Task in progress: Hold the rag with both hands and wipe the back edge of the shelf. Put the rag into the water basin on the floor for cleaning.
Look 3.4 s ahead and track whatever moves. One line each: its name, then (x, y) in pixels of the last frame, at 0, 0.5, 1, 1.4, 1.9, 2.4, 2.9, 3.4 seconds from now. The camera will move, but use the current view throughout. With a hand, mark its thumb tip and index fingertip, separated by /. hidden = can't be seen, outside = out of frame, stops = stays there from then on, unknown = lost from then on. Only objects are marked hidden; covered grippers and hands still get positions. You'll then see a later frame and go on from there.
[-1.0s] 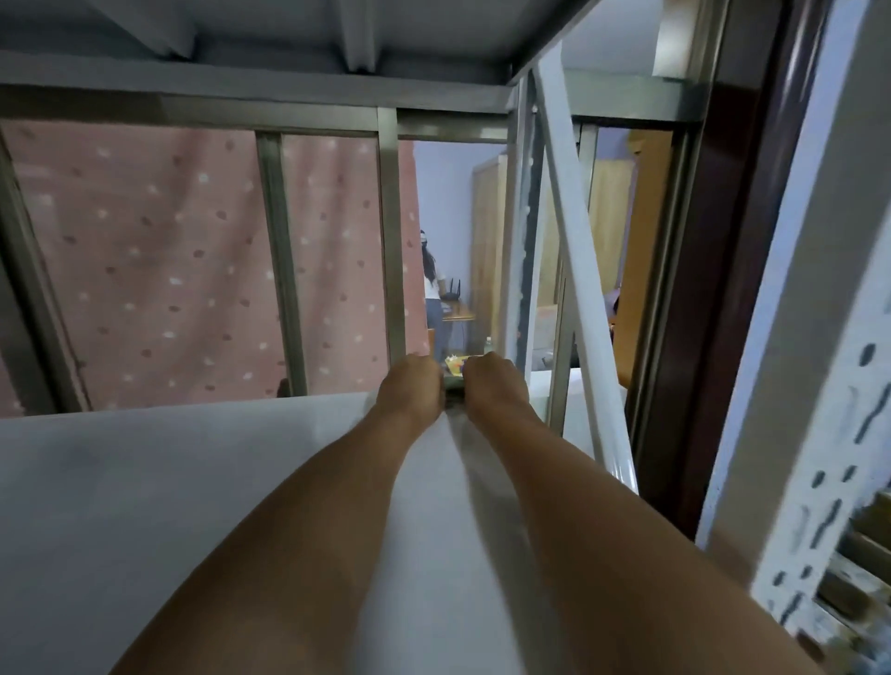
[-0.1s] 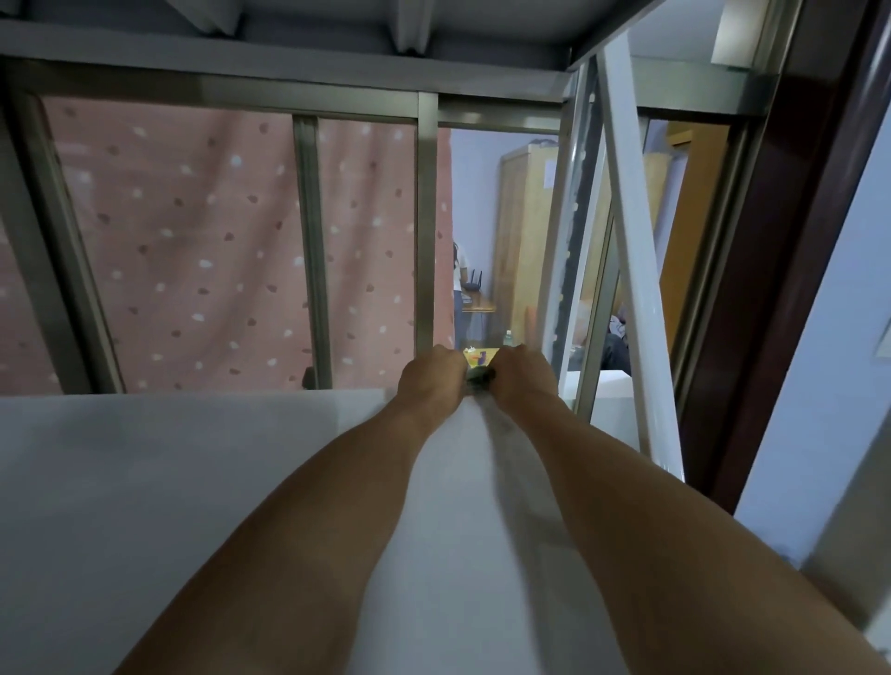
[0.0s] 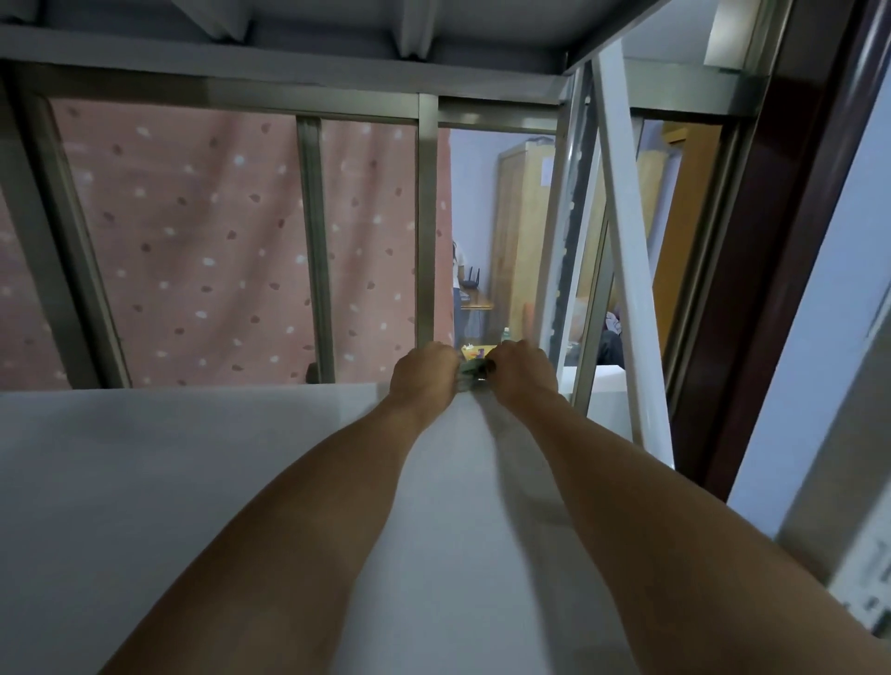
green rag: (473, 369) (417, 403) (448, 554) outside hidden hidden hidden outside
left hand: (444, 372)/(448, 373) (383, 406)/(399, 404) (391, 530)/(412, 528) outside unknown
right hand: (499, 364)/(495, 367) (443, 396)/(441, 403) (496, 600)/(517, 572) unknown

